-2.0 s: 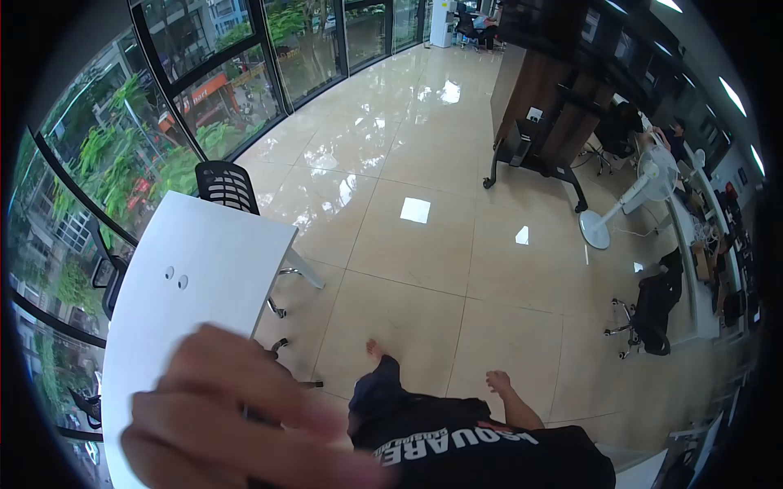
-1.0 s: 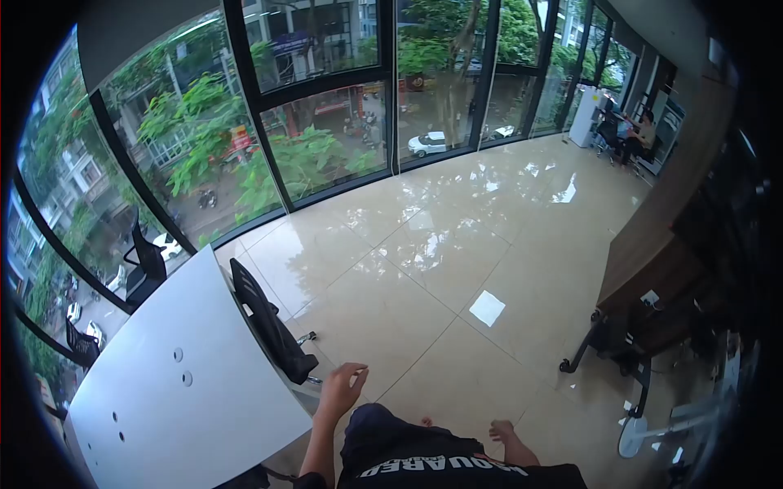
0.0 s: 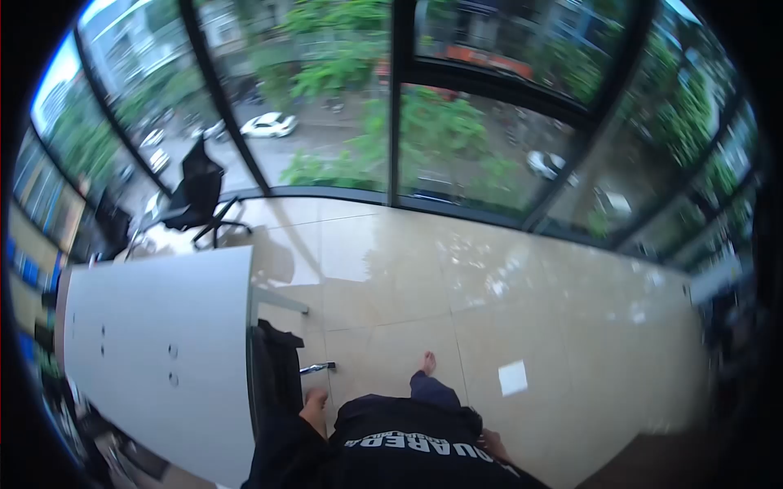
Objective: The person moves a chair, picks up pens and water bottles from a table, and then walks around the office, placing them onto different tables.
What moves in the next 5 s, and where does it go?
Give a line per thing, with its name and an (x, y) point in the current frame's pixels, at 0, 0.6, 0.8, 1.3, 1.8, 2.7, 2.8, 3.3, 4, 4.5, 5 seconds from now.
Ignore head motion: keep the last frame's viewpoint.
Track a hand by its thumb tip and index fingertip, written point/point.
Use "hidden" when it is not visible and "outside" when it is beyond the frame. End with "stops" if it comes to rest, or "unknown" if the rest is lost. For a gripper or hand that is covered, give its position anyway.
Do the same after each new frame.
black mesh office chair: (196, 196) (196, 196) (196, 196) (196, 196) (196, 196) (196, 184) (195, 186) (193, 202) (175, 248) (171, 260) (178, 258)
left hand: (325, 388)/(324, 388) (335, 335)/(341, 344) (308, 287)/(313, 296) (276, 246)/(283, 256) (251, 211)/(255, 223) (192, 160)/(189, 158) (193, 160)/(190, 158) (192, 161)/(186, 161) (167, 182)/(161, 187) (153, 194)/(147, 200) (153, 189)/(146, 197)
right hand: (482, 432)/(480, 433) (423, 209)/(422, 212) (397, 215)/(399, 218) (379, 187)/(383, 192) (257, 140)/(257, 144) (200, 130)/(204, 128) (198, 128)/(202, 127) (189, 137)/(192, 135) (149, 181)/(147, 182) (131, 201)/(129, 204) (128, 204)/(125, 207)

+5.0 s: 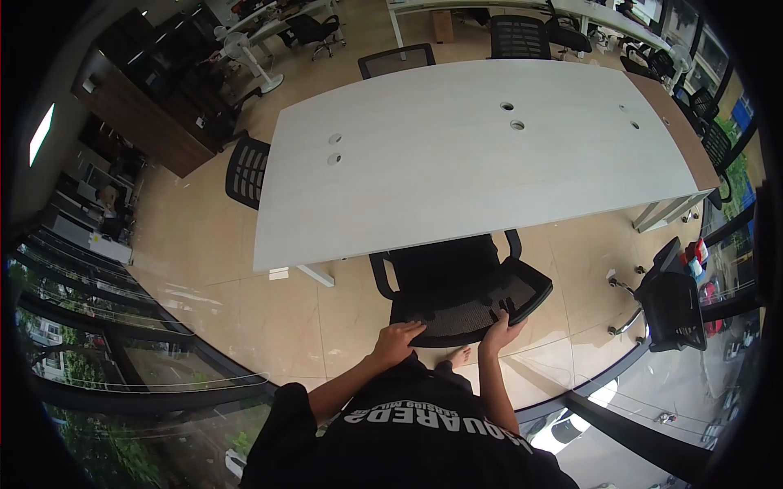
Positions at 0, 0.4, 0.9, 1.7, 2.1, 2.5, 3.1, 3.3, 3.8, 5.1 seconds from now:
black mesh office chair: (458, 293) (447, 282) (438, 286) (445, 272) (450, 266) (451, 263) (463, 265) (489, 254) stops
left hand: (413, 346)/(424, 326) (408, 333)/(418, 313) (376, 315)/(387, 301) (376, 287)/(389, 275) (380, 282)/(393, 270) (381, 280)/(393, 271) (479, 295)/(477, 280) (573, 307)/(577, 292) (654, 308)/(660, 299) (699, 293)/(704, 286)
right hand: (506, 311)/(517, 305) (491, 285)/(501, 278) (462, 293)/(472, 285) (466, 273)/(477, 265) (470, 267)/(477, 261) (494, 287)/(487, 285) (577, 355)/(567, 349) (602, 372)/(594, 363) (614, 419)/(606, 415) (695, 321)/(692, 319)

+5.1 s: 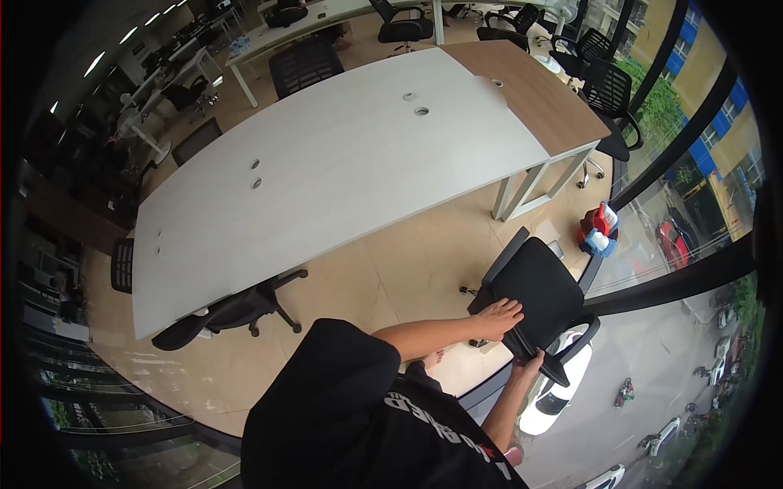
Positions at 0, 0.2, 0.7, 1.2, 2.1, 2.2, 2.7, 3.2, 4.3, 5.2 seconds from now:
black slatted-back office chair: (533, 303) (535, 305) (514, 298) (454, 279) (404, 267) (403, 268) (406, 271) (401, 257) (405, 238) (405, 238)
left hand: (503, 330)/(518, 316) (503, 325)/(507, 320) (477, 319)/(475, 319) (401, 319)/(401, 316) (354, 290)/(355, 279) (350, 288)/(351, 276) (354, 281)/(355, 269) (361, 255)/(361, 243) (322, 322)/(308, 315) (296, 446)/(301, 448)
right hand: (538, 351)/(535, 348) (553, 363)/(548, 363) (544, 362)/(551, 368) (494, 329)/(507, 325) (438, 252)/(454, 243) (436, 250)/(453, 242) (439, 243)/(456, 235) (436, 216)/(457, 211) (440, 232)/(446, 235) (282, 345)/(290, 344)

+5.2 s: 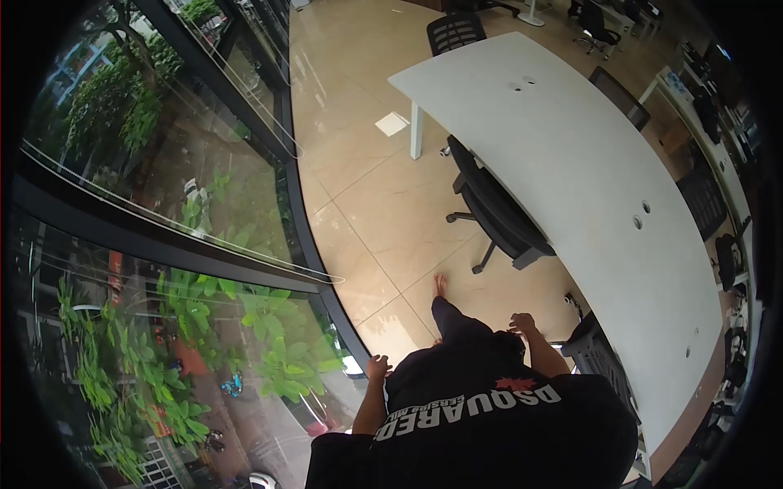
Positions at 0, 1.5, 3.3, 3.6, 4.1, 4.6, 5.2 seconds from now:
left hand: (386, 357)/(380, 355) (303, 150)/(307, 157) outside outside outside outside outside
right hand: (511, 317)/(511, 320) (387, 140)/(391, 148) (418, 46)/(415, 50) (414, 36)/(411, 40) (449, 31)/(447, 35) (503, 29)/(502, 32) (535, 38)/(533, 42)

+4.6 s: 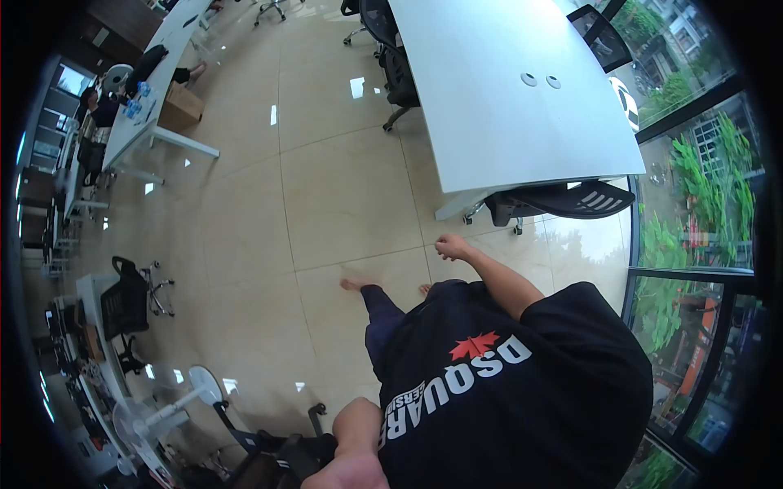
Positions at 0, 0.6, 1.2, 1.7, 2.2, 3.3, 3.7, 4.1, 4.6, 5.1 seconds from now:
water bottle with blue cap: hidden hidden hidden hidden hidden (138, 91) (138, 89) (148, 75) stops
left hand: outside (52, 223)/(60, 228) (118, 54)/(127, 40) (137, 13)/(137, 4) (132, 4)/(128, 1) (136, 95)/(135, 96) (142, 97)/(142, 101) (149, 99)/(145, 102) (149, 93)/(149, 95) (151, 109)/(147, 110)
right hand: (438, 247)/(438, 248) (372, 205)/(375, 208) (317, 99)/(321, 104) (309, 83)/(313, 89) (267, 39)/(270, 43) (144, 83)/(142, 83) (140, 88)/(138, 88) (148, 73)/(147, 73) stops

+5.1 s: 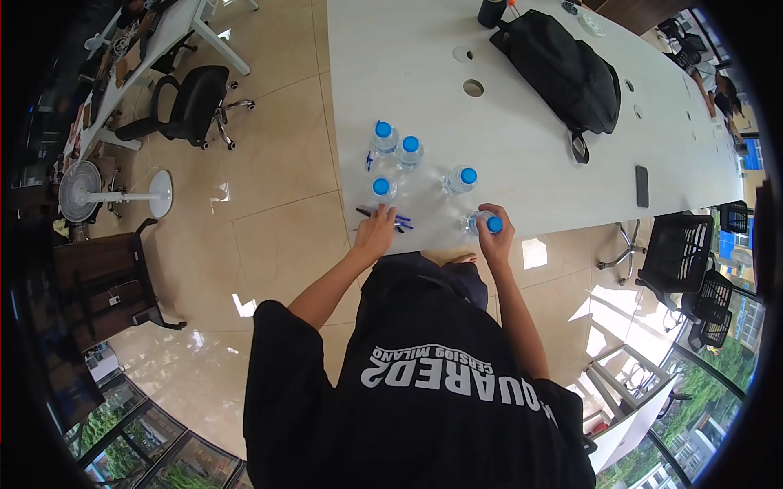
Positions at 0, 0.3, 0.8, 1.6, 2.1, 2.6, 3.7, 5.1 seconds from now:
water bottle with blue cap: (487, 224) (486, 225) (487, 225) (488, 229) (485, 231) hidden (506, 234) hidden
bunch of ballpoint pens: (391, 221) (390, 226) (355, 228) (363, 161) (332, 218) (429, 250) (435, 248) (384, 188)
left hand: (389, 232)/(390, 212) (388, 235)/(385, 221) (356, 231)/(348, 231) (369, 171)/(357, 177) (337, 214)/(346, 223) (431, 260)/(426, 272) (458, 247)/(444, 257) (398, 193)/(384, 180)
right hand: (481, 219)/(485, 209) (482, 221)/(485, 211) (482, 221)/(484, 211) (483, 223)/(484, 215) (479, 224)/(487, 212) (466, 240)/(471, 220) (491, 214)/(490, 189) (467, 187)/(487, 172)

